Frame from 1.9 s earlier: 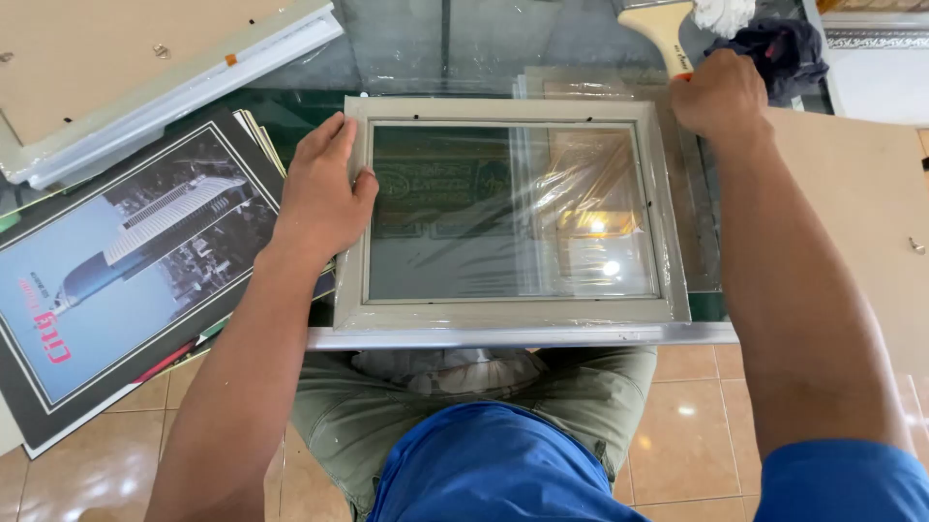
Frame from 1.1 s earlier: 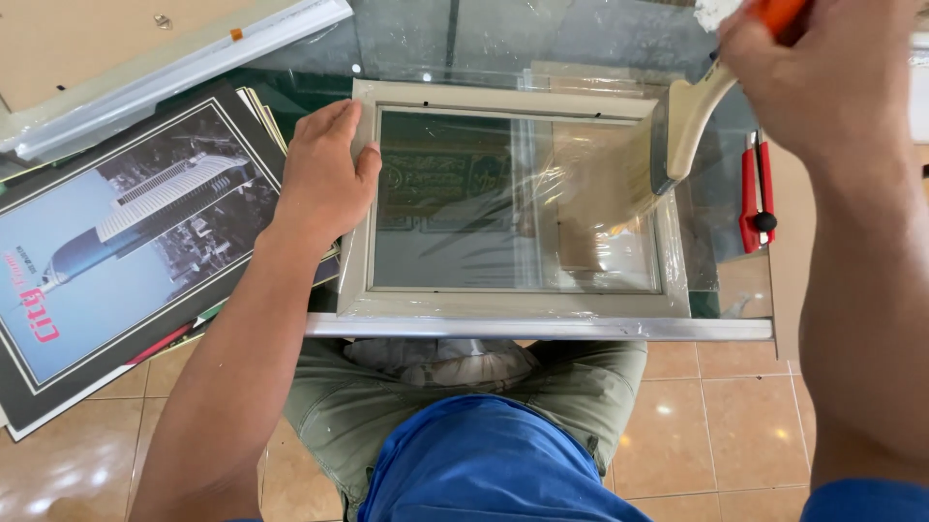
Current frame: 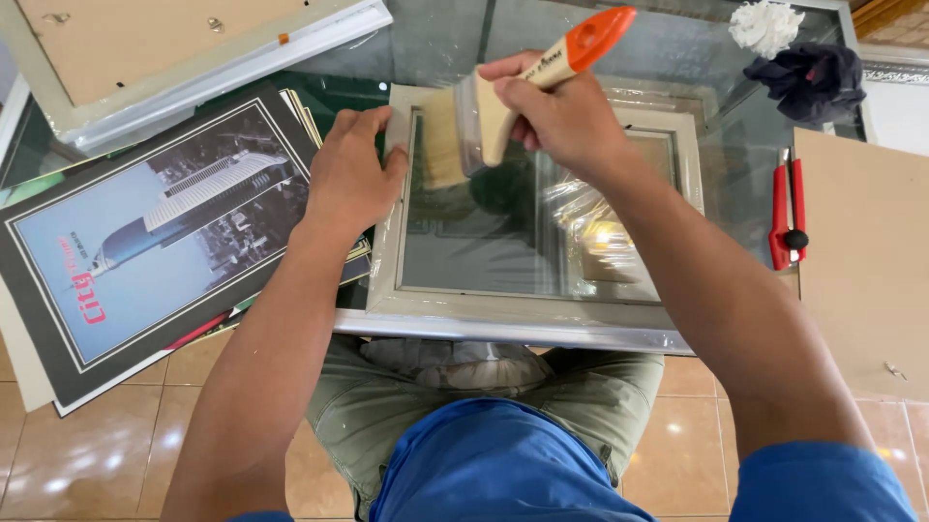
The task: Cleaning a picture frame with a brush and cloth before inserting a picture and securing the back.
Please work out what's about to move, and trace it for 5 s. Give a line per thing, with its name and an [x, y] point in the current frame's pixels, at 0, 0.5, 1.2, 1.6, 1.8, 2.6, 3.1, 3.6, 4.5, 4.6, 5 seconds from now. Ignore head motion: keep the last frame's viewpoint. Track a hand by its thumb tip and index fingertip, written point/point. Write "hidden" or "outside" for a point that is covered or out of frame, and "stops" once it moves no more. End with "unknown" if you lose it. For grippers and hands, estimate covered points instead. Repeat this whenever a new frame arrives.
wide paintbrush with orange-tipped handle: [508, 101] [775, 134] [543, 232] [546, 115] [536, 252] [491, 232] [634, 250] [772, 221] [523, 152] [525, 155] [752, 144]
left hand: [394, 153]/[383, 113] [404, 153]/[388, 110] [465, 325]/[381, 236] [465, 322]/[371, 238] [460, 324]/[371, 235] [447, 312]/[354, 235] [459, 323]/[369, 233] [496, 361]/[413, 251] [400, 191]/[403, 147] [396, 190]/[401, 146] [394, 178]/[394, 132]
right hand: [509, 88]/[484, 83] [784, 118]/[762, 111] [548, 250]/[539, 217] [537, 149]/[526, 110] [517, 285]/[480, 246] [464, 269]/[430, 209] [607, 259]/[591, 227] [786, 239]/[799, 187] [503, 151]/[510, 123] [520, 152]/[519, 123] [783, 130]/[771, 109]

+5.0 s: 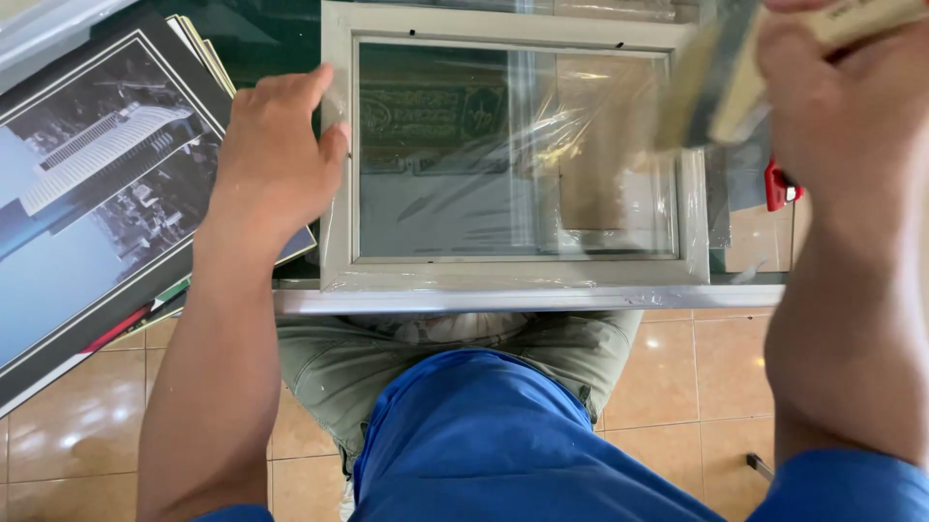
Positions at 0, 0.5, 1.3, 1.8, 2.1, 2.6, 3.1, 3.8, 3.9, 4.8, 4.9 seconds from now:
wide paintbrush with orange-tipped handle: [755, 58] [732, 46] [726, 101] [830, 176] [629, 149] [620, 64] [418, 142] outside outside [684, 19] [556, 13]
left hand: [333, 129]/[325, 71] [330, 106]/[309, 21] [587, 375]/[594, 286] [583, 422]/[581, 310] [557, 394]/[568, 300] [554, 409]/[543, 298] [460, 360]/[397, 270] [435, 342]/[365, 261] [434, 341]/[367, 260] stops
right hand: [794, 37]/[781, 8] [752, 22]/outside [727, 125]/[702, 79] [851, 174]/[814, 133] [628, 169]/[600, 138] [690, 11]/outside [401, 159]/[389, 147] [419, 64]/[404, 35] [454, 89]/[440, 59] [685, 15]/[674, 13] [563, 16]/[562, 23]

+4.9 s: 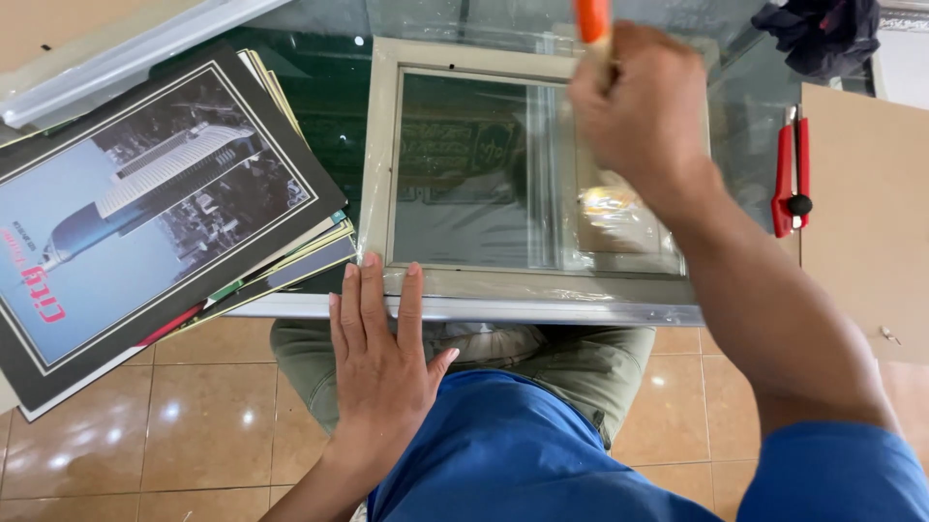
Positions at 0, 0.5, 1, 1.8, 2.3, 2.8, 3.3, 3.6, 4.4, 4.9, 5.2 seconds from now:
wide paintbrush with orange-tipped handle: [597, 58] [465, 67] [731, 100] [760, 197] [424, 175] [830, 153] [702, 258] [745, 105] [714, 51] [702, 29] [702, 29]
dark navy cloth: [822, 32] [822, 32] [822, 32] [822, 32] [822, 32] [822, 32] [822, 32] [822, 32] [822, 32] [827, 23] outside
left hand: [456, 350]/[413, 269] [454, 350]/[417, 268] [460, 352]/[420, 270] [460, 349]/[419, 271] [456, 349]/[416, 272] [471, 356]/[423, 272] [595, 373]/[616, 304] [603, 414]/[602, 303] [424, 260]/[365, 209] [415, 245]/[370, 210] [413, 250]/[371, 215]
right hand: [602, 62]/[601, 67] [467, 40]/[455, 34] [733, 85]/[727, 112] [774, 191]/[774, 184] [398, 172]/[394, 161] [820, 155]/[820, 133] [723, 283]/[691, 247] [679, 135]/[684, 93] unknown

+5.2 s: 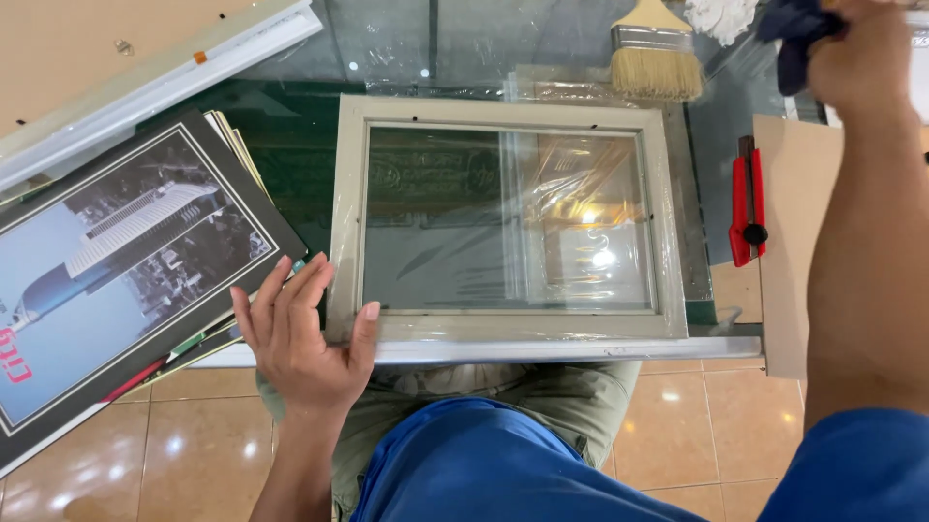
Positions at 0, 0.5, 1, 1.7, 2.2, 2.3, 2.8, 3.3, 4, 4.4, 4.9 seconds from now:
dark navy cloth: [801, 32] [552, 296] [525, 283] [620, 195] [398, 198] [366, 197] [344, 159] [374, 283] [409, 172] [466, 310] [464, 194]
left hand: [372, 303]/[329, 274] [545, 334]/[534, 247] [502, 290]/[477, 234] [353, 271]/[333, 223] [341, 283]/[332, 228] [342, 282]/[333, 230] [354, 274]/[335, 226] [354, 270]/[335, 225] [480, 396]/[474, 350] [489, 398]/[478, 342] [528, 414]/[524, 337]
right hand: [828, 51]/[813, 18] [591, 265]/[552, 238] [508, 357]/[526, 256] [640, 163]/[644, 157] [419, 156]/[442, 161] [385, 157]/[405, 160] [388, 159]/[391, 146] [404, 303]/[397, 279] [444, 179]/[426, 163] [490, 291]/[459, 281] [492, 206]/[477, 194]

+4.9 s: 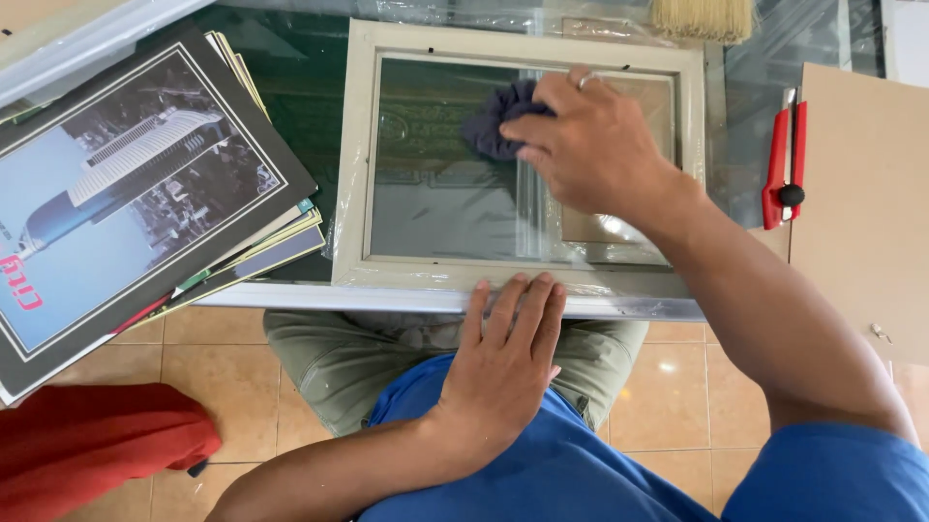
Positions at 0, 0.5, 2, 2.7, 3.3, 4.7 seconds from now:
dark navy cloth: [505, 120] [600, 135] [610, 153] [705, 183] [405, 221] [462, 71]
left hand: [552, 368]/[555, 287] [589, 386]/[583, 298] [622, 345]/[645, 288] [529, 322]/[508, 246] [461, 310]/[352, 216] [355, 74]/[342, 17]
right hand: [527, 146]/[511, 132] [617, 152]/[591, 128] [651, 183]/[626, 160] [705, 221]/[717, 185] [437, 239]/[424, 202] [507, 76]/[475, 28]

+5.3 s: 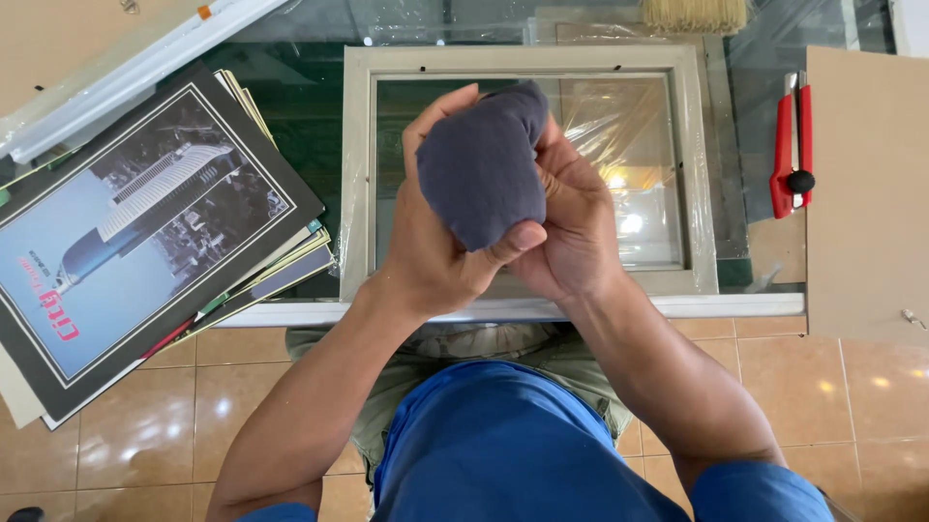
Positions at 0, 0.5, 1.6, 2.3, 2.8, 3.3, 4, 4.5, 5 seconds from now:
dark navy cloth: [483, 167] [555, 102] [682, 158] [728, 216] [667, 85] [671, 220] [616, 152] [629, 65] [582, 135]
left hand: [542, 245]/[468, 92] [539, 136]/[563, 35] [654, 178]/[685, 145] [687, 236]/[739, 189] [639, 98]/[635, 77] [686, 223]/[654, 207] [598, 166]/[586, 127] [626, 99]/[596, 72] [568, 150]/[545, 117]
right hand: [523, 164]/[509, 134] [704, 152]/[724, 120] [714, 193]/[706, 150] [705, 184]/[697, 163] [707, 181]/[706, 155] stops

